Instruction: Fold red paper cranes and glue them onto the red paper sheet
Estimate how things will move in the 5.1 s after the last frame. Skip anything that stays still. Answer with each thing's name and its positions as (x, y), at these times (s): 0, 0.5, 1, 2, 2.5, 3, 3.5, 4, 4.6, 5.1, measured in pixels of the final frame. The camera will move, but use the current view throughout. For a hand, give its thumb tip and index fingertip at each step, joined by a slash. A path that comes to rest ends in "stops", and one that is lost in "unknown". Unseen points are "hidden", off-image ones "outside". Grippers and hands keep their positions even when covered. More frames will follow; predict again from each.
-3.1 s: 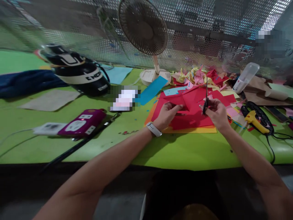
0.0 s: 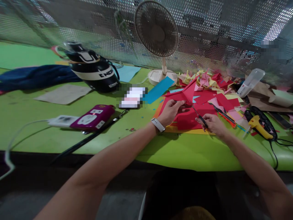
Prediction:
black-handled scissors: (201, 119) (200, 118) (201, 118) (200, 116) (201, 116) (200, 115) (200, 115) (201, 115) (219, 113) (231, 116)
red folding paper: (185, 96) (185, 97) (187, 99) (189, 101) (189, 103) (189, 105) (190, 106) (190, 108) (192, 110) (195, 116)
left hand: (187, 100)/(186, 105) (188, 101)/(186, 105) (189, 102)/(187, 106) (192, 105)/(190, 110) (193, 106)/(191, 110) (194, 107)/(192, 112) (194, 107)/(193, 112) (194, 108)/(191, 113) (189, 106)/(187, 109) (189, 113)/(185, 116)
right hand: (193, 120)/(202, 124) (193, 119)/(202, 123) (194, 119)/(202, 123) (195, 118)/(202, 122) (195, 118)/(201, 122) (195, 117)/(202, 122) (194, 117)/(202, 121) (194, 118)/(203, 122) (212, 114)/(216, 116) (232, 116)/(234, 119)

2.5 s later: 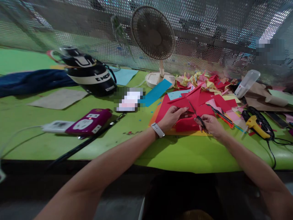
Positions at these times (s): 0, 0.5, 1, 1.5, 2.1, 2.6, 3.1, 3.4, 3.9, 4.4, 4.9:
black-handled scissors: (198, 118) (197, 116) (198, 117) (199, 117) (217, 114) (229, 117) (227, 115) stops
red folding paper: (187, 105) (187, 107) (187, 107) (188, 110) (190, 112) (192, 118) (194, 119) (192, 119) (193, 124) (195, 125) (196, 126)
left hand: (190, 107)/(188, 112) (192, 109)/(190, 114) (192, 109)/(191, 114) (191, 110)/(189, 115) (186, 107)/(185, 111) (186, 115)/(182, 118) (191, 115)/(189, 120) (194, 121)/(186, 133) (188, 125)/(193, 124) (188, 128)/(193, 125) (188, 128)/(194, 125)
right hand: (193, 120)/(199, 123) (192, 119)/(200, 123) (192, 119)/(200, 123) (192, 119)/(201, 123) (210, 115)/(214, 117) (230, 117)/(232, 120) (206, 118)/(199, 113) (203, 123)/(199, 125) (200, 124)/(199, 125) (199, 123)/(199, 122) (200, 124)/(198, 122)

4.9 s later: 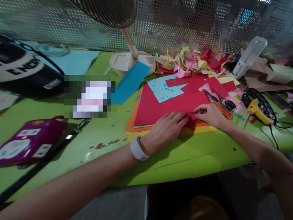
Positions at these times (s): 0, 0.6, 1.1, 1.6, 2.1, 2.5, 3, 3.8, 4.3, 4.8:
right hand: (195, 116)/(193, 115) (194, 113)/(193, 110) (194, 112)/(193, 108) (194, 112)/(192, 108) (194, 112)/(191, 108) (194, 112)/(191, 111) (193, 112)/(191, 111) (195, 112)/(198, 110) (196, 119)/(201, 120) (197, 120)/(205, 121)

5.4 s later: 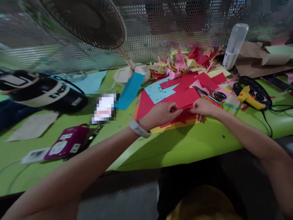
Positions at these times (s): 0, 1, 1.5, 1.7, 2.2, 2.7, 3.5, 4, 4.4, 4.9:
left hand: (182, 112)/(177, 116) (175, 118)/(180, 108) (178, 126)/(181, 109) (179, 126)/(181, 109) (177, 124)/(179, 108) (173, 122)/(177, 116) (175, 121)/(179, 113) (174, 122)/(181, 114) (174, 122)/(180, 115) (177, 123)/(181, 113)
right hand: (188, 112)/(196, 115) (189, 114)/(195, 115) (186, 118)/(188, 117) (182, 115)/(183, 114) (182, 113)/(183, 111) (181, 115)/(181, 112) (181, 111)/(184, 111) (183, 110)/(181, 110) stops

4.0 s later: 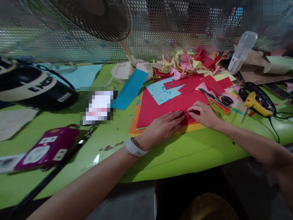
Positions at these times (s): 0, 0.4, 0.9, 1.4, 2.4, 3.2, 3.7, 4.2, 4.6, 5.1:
left hand: (181, 125)/(186, 117) (181, 125)/(186, 118) (183, 127)/(186, 116) (183, 127)/(186, 117) (181, 130)/(187, 114) stops
right hand: (189, 112)/(187, 113) (191, 112)/(188, 113) (191, 112)/(187, 112) (187, 131)/(187, 116) (182, 132)/(186, 116) (186, 127)/(189, 113) (190, 126)/(187, 115) (189, 126)/(188, 116) (187, 127)/(187, 115) (187, 127)/(188, 114)

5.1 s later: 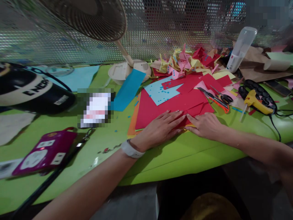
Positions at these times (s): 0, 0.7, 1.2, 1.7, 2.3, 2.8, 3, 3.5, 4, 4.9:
red folding paper: (185, 119) (185, 119) (184, 119) (185, 117) (184, 115) (185, 116) (185, 116) (183, 116) (183, 110) (183, 108)
left hand: (181, 131)/(186, 116) (182, 131)/(186, 116) (181, 132)/(185, 118) (181, 131)/(185, 118) (185, 113)/(179, 116) (191, 119)/(181, 121) (191, 120)/(182, 120) (182, 122)/(171, 124) (182, 98)/(173, 109) (174, 92)/(177, 107)
right hand: (186, 127)/(187, 114) (186, 128)/(187, 113) (186, 128)/(187, 114) (188, 113)/(193, 112) (191, 114)/(195, 115) (191, 113)/(196, 116) (191, 113)/(196, 116) (190, 113)/(197, 115) (196, 103)/(195, 102) (199, 98)/(198, 100)

